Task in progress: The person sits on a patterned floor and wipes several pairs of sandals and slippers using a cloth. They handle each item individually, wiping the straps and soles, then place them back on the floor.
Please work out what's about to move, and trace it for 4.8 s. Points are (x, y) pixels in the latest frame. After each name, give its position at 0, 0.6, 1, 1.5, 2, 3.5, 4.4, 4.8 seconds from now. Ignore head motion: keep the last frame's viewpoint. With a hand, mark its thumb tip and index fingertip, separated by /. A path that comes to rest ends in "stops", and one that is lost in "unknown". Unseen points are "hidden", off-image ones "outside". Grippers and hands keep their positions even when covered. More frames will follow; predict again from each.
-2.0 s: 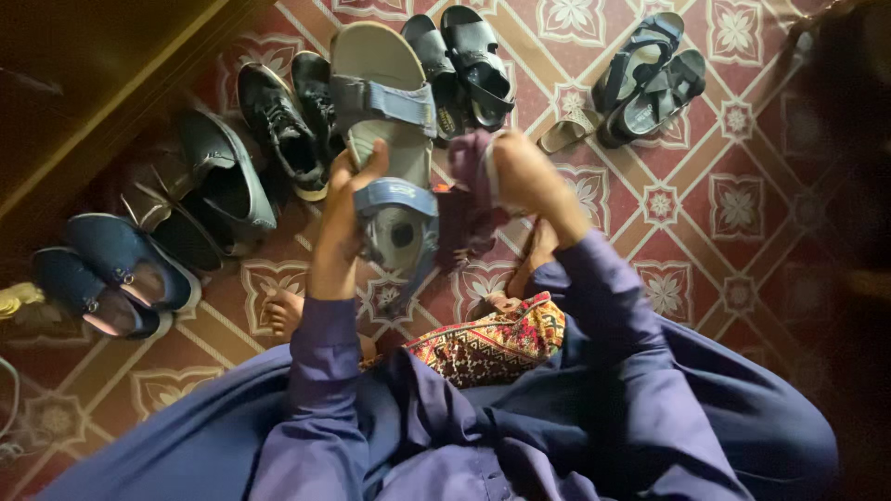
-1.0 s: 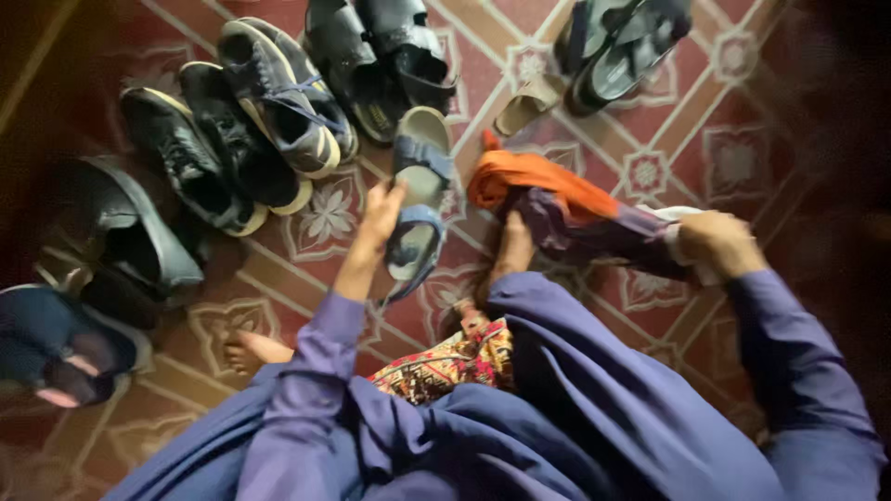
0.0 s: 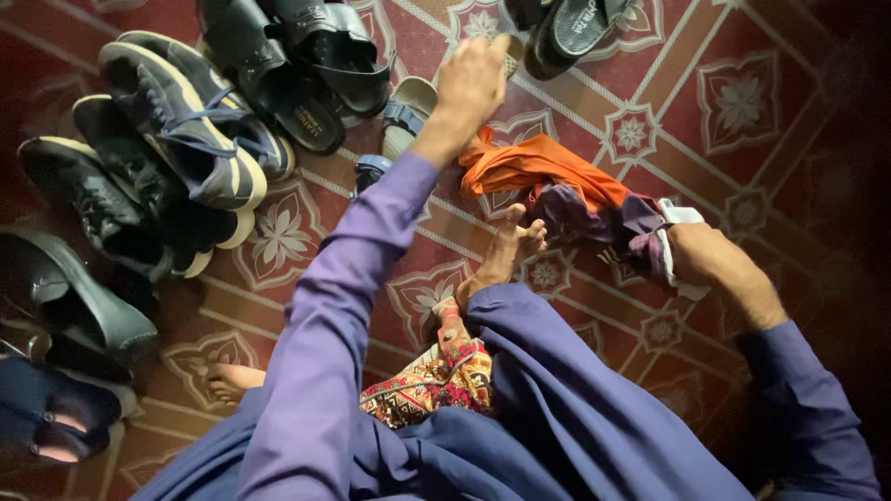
grey sandal with blue straps: (526, 11) outside outside outside outside hidden outside outside
orange, purple and white cloth: (578, 206) (587, 202) (585, 204) (581, 195) (581, 198) (441, 389) (394, 463) (390, 451)
left hand: (497, 63)/(497, 47) (519, 10)/outside (516, 23)/outside (485, 4)/outside outside (274, 458)/(374, 364) (400, 447)/(420, 374) (322, 436)/(403, 397)
right hand: (653, 250)/(642, 246) (654, 252)/(651, 251) (650, 249)/(638, 258) (649, 243)/(640, 248) (642, 255)/(645, 254) (388, 405)/(360, 368) (383, 460)/(370, 451) (381, 451)/(366, 444)

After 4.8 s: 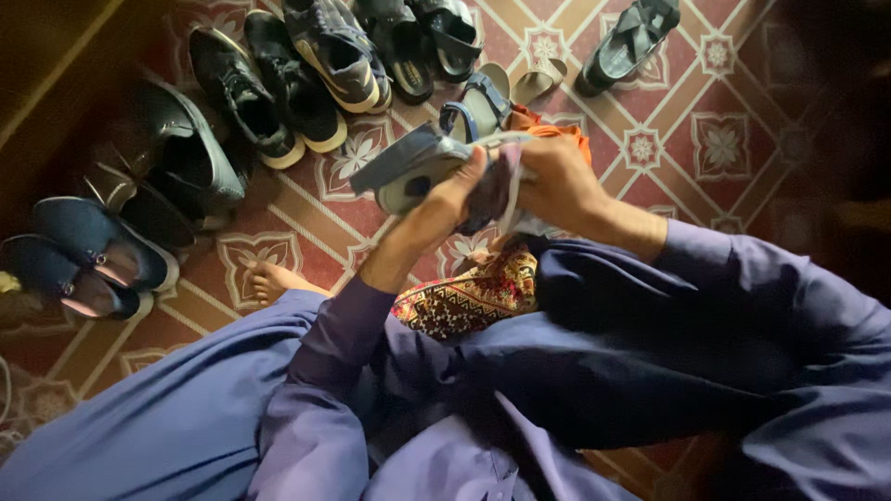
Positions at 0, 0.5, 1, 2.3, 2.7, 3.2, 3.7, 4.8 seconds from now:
grey sandal with blue straps: (434, 164) (453, 150) (429, 124) (468, 151) (481, 156) (448, 152) (445, 133) (453, 171)
orange, purple and white cloth: (512, 178) (536, 186) (537, 152) (529, 167) (562, 151) (545, 166) (555, 141) (544, 161)
left hand: (473, 151)/(514, 167) (450, 125)/(505, 133) (477, 172)/(485, 127) (496, 193)/(503, 155) (504, 194)/(512, 156) (485, 186)/(496, 148) (443, 157)/(459, 124) (501, 188)/(511, 178)
right hand: (503, 182)/(497, 169) (498, 204)/(486, 197) (529, 133)/(518, 125) (519, 127)/(538, 147) (588, 97)/(602, 105) (581, 140)/(574, 146) (564, 130)/(546, 117) (533, 136)/(547, 154)

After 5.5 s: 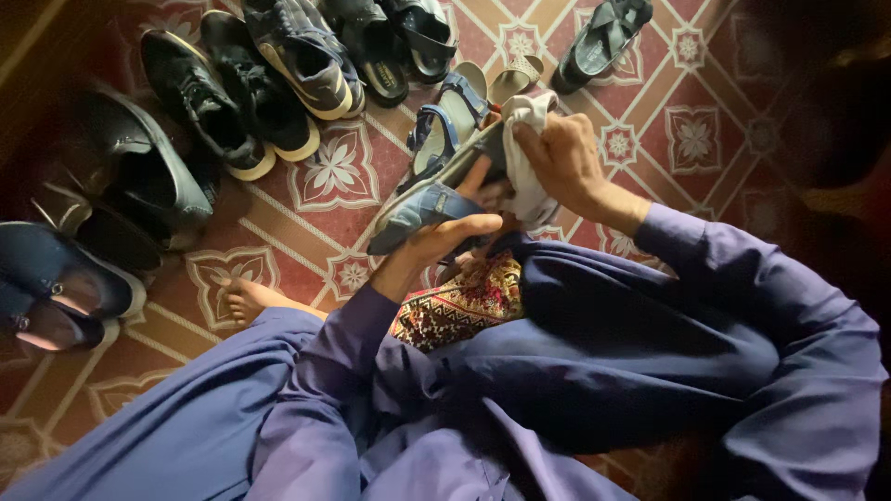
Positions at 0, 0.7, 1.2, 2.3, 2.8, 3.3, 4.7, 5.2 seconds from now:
grey sandal with blue straps: (448, 188) (417, 130) (436, 153) (456, 149) (462, 113) (440, 104) (440, 84) (435, 96)
orange, purple and white cloth: (526, 160) (548, 139) (521, 170) (535, 146) (539, 168) (523, 161) (530, 171) (534, 174)
left hand: (489, 219)/(483, 158) (355, 134)/(398, 94) (432, 169)/(427, 122) (403, 162)/(439, 120) (378, 129)/(432, 102) (360, 131)/(417, 101) (354, 95)/(412, 70) (393, 111)/(412, 62)
right hand: (515, 130)/(524, 147) (576, 106)/(575, 106) (526, 138)/(532, 120) (539, 117)/(549, 99) (489, 210)/(487, 195) (542, 130)/(545, 118) (482, 228)/(469, 211) (460, 234)/(466, 177)

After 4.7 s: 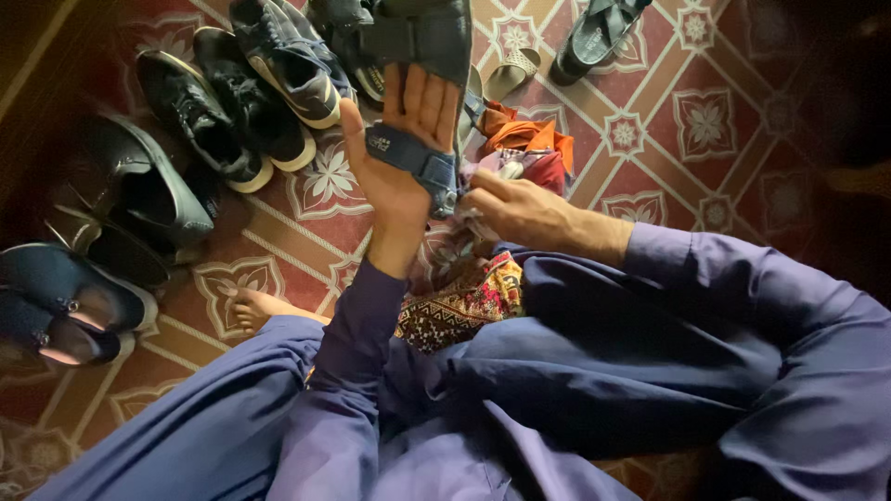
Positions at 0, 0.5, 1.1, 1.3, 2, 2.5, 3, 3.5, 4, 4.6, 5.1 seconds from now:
grey sandal with blue straps: (422, 84) (419, 96) (420, 137) (424, 157) (448, 160) (406, 137) (416, 127) (473, 133) (428, 130) (442, 133) (418, 127)
orange, purple and white cloth: (518, 164) (519, 168) (517, 173) (517, 173) (517, 173) (504, 182) (487, 180) (507, 138) (511, 169) (492, 146) (506, 165)
left hand: (338, 101)/(392, 71) (377, 114)/(395, 63) (439, 114)/(424, 98) (429, 126)/(441, 123) (342, 128)/(363, 128) (352, 137)/(403, 132) (365, 144)/(416, 137) (442, 156)/(482, 149) (379, 151)/(436, 141) (404, 146)/(474, 157) (374, 143)/(438, 139)
right hand: (478, 224)/(463, 208) (454, 232)/(457, 174) (478, 203)/(456, 198) (481, 208)/(460, 207) (507, 194)/(481, 180) (501, 203)/(498, 176) (496, 207)/(481, 200) (482, 198)/(470, 159) (473, 253)/(456, 232) (457, 219)/(440, 192) (472, 248)/(451, 224)

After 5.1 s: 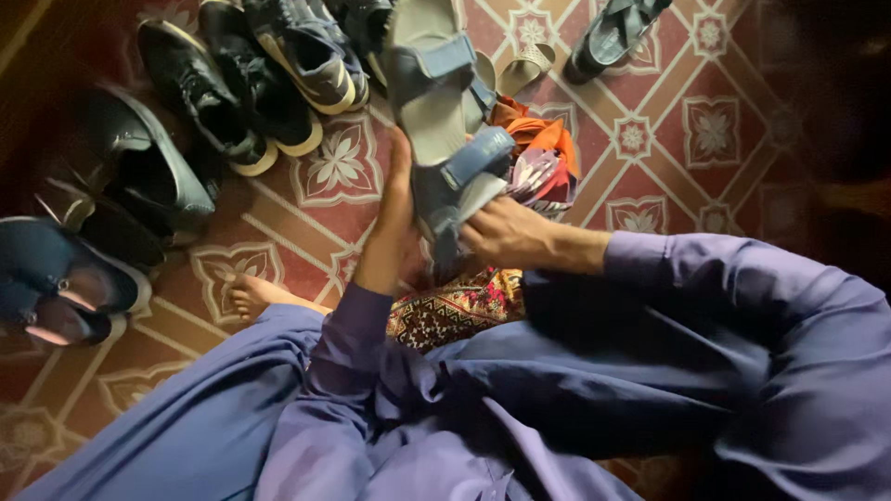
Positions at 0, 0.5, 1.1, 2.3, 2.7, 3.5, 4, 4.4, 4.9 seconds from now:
grey sandal with blue straps: (437, 122) (381, 111) (455, 130) (498, 172) (513, 187) (524, 199) (441, 137) (429, 152) (428, 137)
orange, purple and white cloth: (526, 170) (508, 177) (514, 160) (532, 145) (559, 147) (533, 141) (537, 164) (516, 166) (541, 156)
left hand: (392, 137)/(455, 136) (348, 119)/(382, 99) (432, 147)/(470, 144) (513, 226)/(474, 165) (503, 253)/(491, 185) (502, 260)/(509, 177) (406, 151)/(435, 142) (380, 136)/(439, 133) (401, 150)/(439, 138)
right hand: (479, 249)/(460, 224) (501, 193)/(486, 181) (478, 229)/(458, 201) (536, 109)/(543, 103) (550, 95)/(545, 103) (541, 169)/(519, 172) (555, 104)/(529, 126) (545, 96)/(516, 119) (491, 160)/(475, 158)

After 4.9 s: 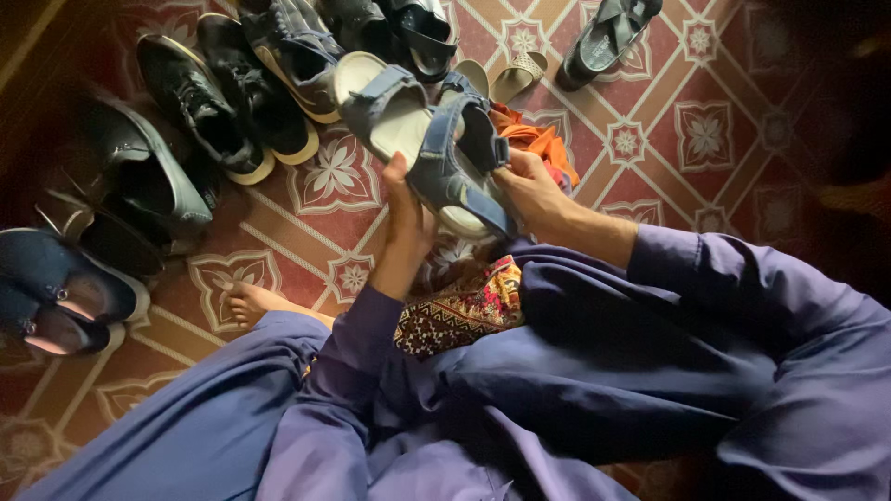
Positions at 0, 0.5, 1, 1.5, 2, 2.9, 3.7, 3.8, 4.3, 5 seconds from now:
grey sandal with blue straps: (420, 142) (360, 140) (410, 124) (415, 135) (439, 137) (423, 134) (415, 134) (419, 135) (473, 160) (476, 190)
orange, purple and white cloth: (529, 156) (511, 187) (507, 167) (527, 169) (517, 161) (507, 155) (511, 171) (510, 174) (499, 164) (505, 156)
left hand: (394, 155)/(431, 142) (386, 158)/(367, 121) (362, 150)/(434, 135) (367, 154)/(439, 142) (397, 160)/(457, 157) (392, 147)/(444, 149) (382, 153)/(431, 146) (381, 146)/(439, 142) (420, 180)/(434, 174) (454, 182)/(469, 164)
right hand: (483, 163)/(467, 160) (460, 213)/(456, 221) (486, 178)/(464, 148) (477, 244)/(452, 208) (474, 224)/(451, 195) (489, 217)/(446, 199) (472, 242)/(440, 222) (472, 259)/(444, 248) (499, 160)/(496, 140) (507, 132)/(512, 113)

